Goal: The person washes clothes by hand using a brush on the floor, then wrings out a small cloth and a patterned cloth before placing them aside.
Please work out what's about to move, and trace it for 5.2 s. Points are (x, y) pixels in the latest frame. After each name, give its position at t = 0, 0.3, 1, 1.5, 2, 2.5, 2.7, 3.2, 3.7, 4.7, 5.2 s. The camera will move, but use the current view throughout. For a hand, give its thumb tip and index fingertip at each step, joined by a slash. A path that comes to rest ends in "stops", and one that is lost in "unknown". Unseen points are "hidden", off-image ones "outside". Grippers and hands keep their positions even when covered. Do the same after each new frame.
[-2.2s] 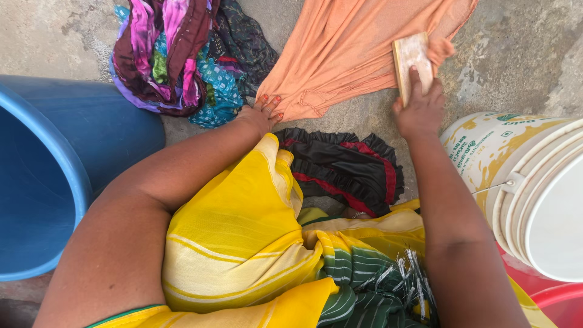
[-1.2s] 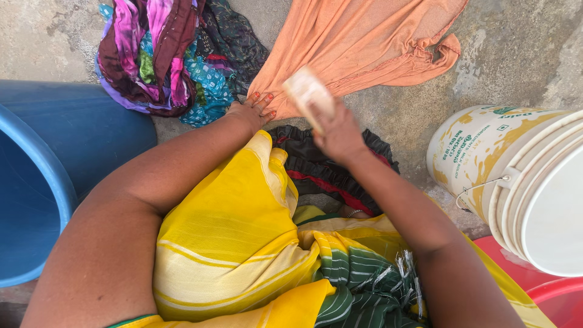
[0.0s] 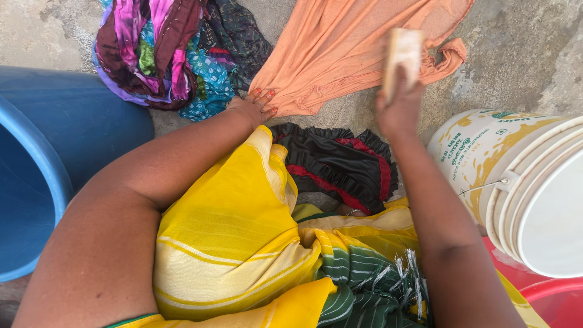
peach-orange cloth: (351, 46) (363, 43) (360, 50) (355, 52) (363, 47) (358, 49) (363, 50) (351, 54) (350, 57) (349, 61) (342, 60)
wooden scrub brush: (403, 62) (329, 91) (439, 68) (434, 69) (435, 69) (413, 61) (293, 103) (424, 54) (424, 55) (405, 41) (380, 40)
left hand: (250, 134)/(275, 110) (253, 131)/(276, 110) (291, 74)/(293, 54) (280, 35)/(277, 15) (288, 129)/(288, 118) (276, 132)/(279, 123) (275, 134)/(276, 125) (270, 133)/(268, 121) (292, 89)/(290, 67) (267, 135)/(267, 114) (261, 136)/(260, 122)
right hand: (380, 93)/(402, 64) (339, 122)/(333, 94) (406, 106)/(443, 70) (401, 105)/(441, 67) (403, 105)/(441, 67) (378, 99)/(417, 62) (309, 143)/(297, 106) (394, 93)/(428, 54) (394, 94)/(428, 54) (376, 88)/(410, 45) (372, 87)/(385, 43)

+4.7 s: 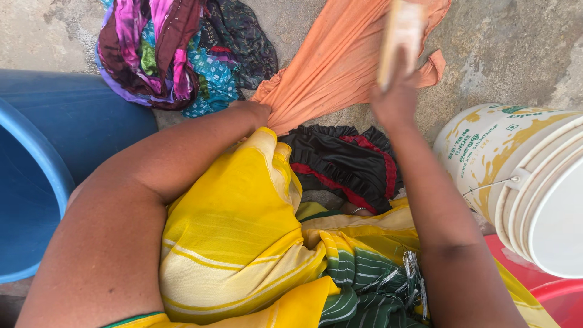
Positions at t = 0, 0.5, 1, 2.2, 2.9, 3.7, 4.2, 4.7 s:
peach-orange cloth: (346, 62) (340, 61) (359, 55) (351, 61) (347, 59) (361, 56) (347, 62) (324, 97)
wooden scrub brush: (403, 41) (377, 41) (305, 102) (422, 57) (405, 56) (328, 80) (446, 24) (390, 130)
left hand: (265, 136)/(265, 115) (259, 138)/(258, 123) (261, 136)/(263, 121) (311, 66)/(302, 54) (267, 135)/(271, 122) (266, 135)/(273, 124) (262, 136)/(268, 124) (251, 146)/(243, 127)
right hand: (374, 88)/(407, 45) (370, 88)/(383, 44) (318, 142)/(308, 107) (391, 96)/(429, 60) (374, 93)/(407, 60) (333, 117)/(338, 84) (416, 48)/(450, 27) (370, 133)/(385, 117)

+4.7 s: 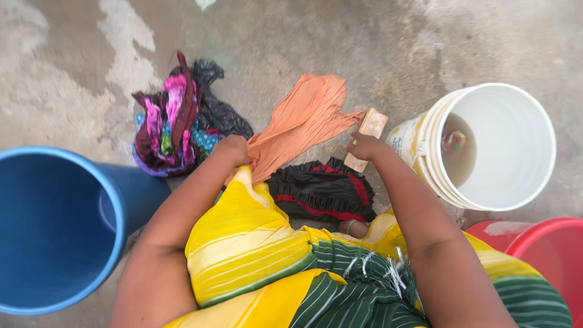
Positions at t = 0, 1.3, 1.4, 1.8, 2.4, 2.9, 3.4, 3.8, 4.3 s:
peach-orange cloth: (302, 118) (436, 124) (426, 97) (405, 111) (366, 140) (421, 133) (389, 170) (403, 158) (382, 172)
wooden scrub brush: (366, 138) (402, 158) stops
left hand: (248, 166)/(240, 153) outside (564, 137)/outside (429, 34)/(436, 11) (433, 114)/(435, 98) (443, 63)/(430, 87) (417, 27)/(407, 84) (427, 45)/(427, 91) (417, 35)/(418, 77)
right hand: (347, 142)/(359, 129) (374, 109)/(388, 77) (411, 101)/(447, 70) (437, 124)/(473, 73) (394, 117)/(396, 91) (546, 38)/(515, 64) (477, 86)/(427, 99) (507, 70)/(454, 94) (465, 108)/(430, 112)

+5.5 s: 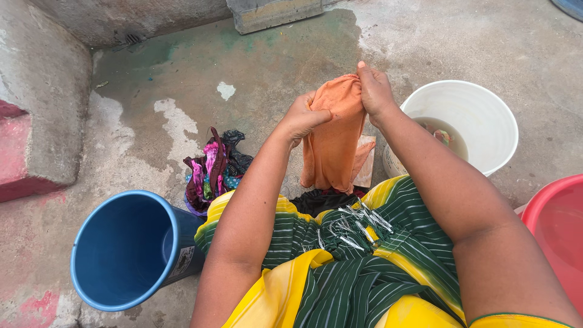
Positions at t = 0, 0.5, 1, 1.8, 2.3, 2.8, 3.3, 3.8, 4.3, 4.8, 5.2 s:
peach-orange cloth: (335, 132) (333, 131) (332, 132) (323, 107) (331, 87) (324, 119) (319, 110) (323, 123) (323, 119) (322, 110) (324, 107)
left hand: (331, 115)/(335, 100) (333, 99)/(333, 99) (331, 112)/(329, 96) (294, 120)/(291, 101) (289, 103)/(292, 96) (315, 106)/(308, 77) (341, 130)/(329, 92) (335, 120)/(339, 98) (324, 140)/(320, 126) (320, 116)/(319, 107) (314, 104)/(317, 97)
right hand: (362, 62)/(354, 80) (354, 67)/(346, 85) (351, 68)/(343, 84) (337, 79)/(325, 76) (393, 43)/(369, 45) (320, 130)/(331, 76) (326, 114)/(335, 73) (347, 104)/(315, 75) (339, 125)/(329, 89) (329, 129)/(328, 123) (328, 126)/(326, 118)

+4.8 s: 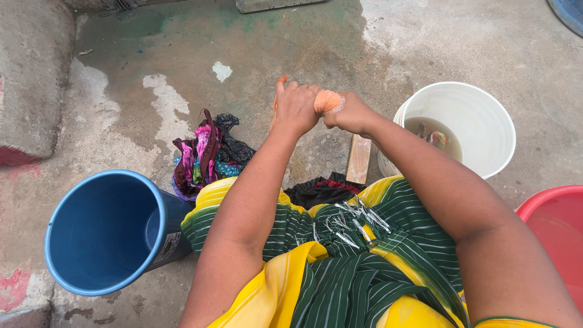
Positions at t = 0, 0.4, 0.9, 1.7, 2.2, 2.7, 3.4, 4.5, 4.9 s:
peach-orange cloth: (322, 102) (324, 99) (299, 68) (336, 80) (329, 81) (366, 66) (358, 70) (294, 84) (304, 84)
left hand: (318, 107)/(318, 98) (314, 95)/(317, 88) (309, 70)/(299, 56) (348, 86)/(343, 70) (345, 92)/(344, 59) (345, 120)/(345, 118) (344, 131)/(333, 132) (301, 65)/(308, 69) (308, 71)/(313, 63)
right hand: (327, 122)/(326, 116) (327, 119)/(326, 110) (298, 135)/(318, 79) (315, 114)/(311, 92) (312, 132)/(309, 124) (341, 67)/(340, 57) (332, 77)/(340, 81) (329, 91)/(315, 104) (347, 81)/(350, 66)

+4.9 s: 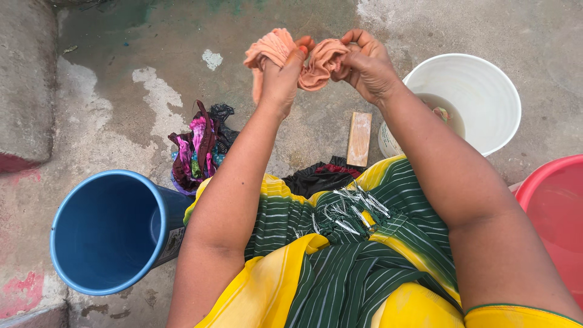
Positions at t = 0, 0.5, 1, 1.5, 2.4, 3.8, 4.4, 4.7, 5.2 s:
peach-orange cloth: (296, 62) (288, 65) (278, 65) (274, 61) (277, 62) (276, 78) (157, 133) (164, 157) (164, 157)
left hand: (300, 48)/(305, 39) (306, 48)/(310, 52) (311, 41)/(305, 53) (302, 37)/(299, 62) (307, 44)/(305, 62) (298, 53)/(284, 62) (200, 131)/(184, 129) (203, 93)/(186, 95) (208, 87)/(187, 78)
right hand: (342, 56)/(344, 39) (316, 76)/(310, 63) (346, 42)/(337, 50) (337, 49)/(330, 60) (326, 63)/(321, 71) (328, 131)/(323, 112) (324, 149)/(316, 127) (342, 141)/(330, 118) (446, 104)/(452, 95)

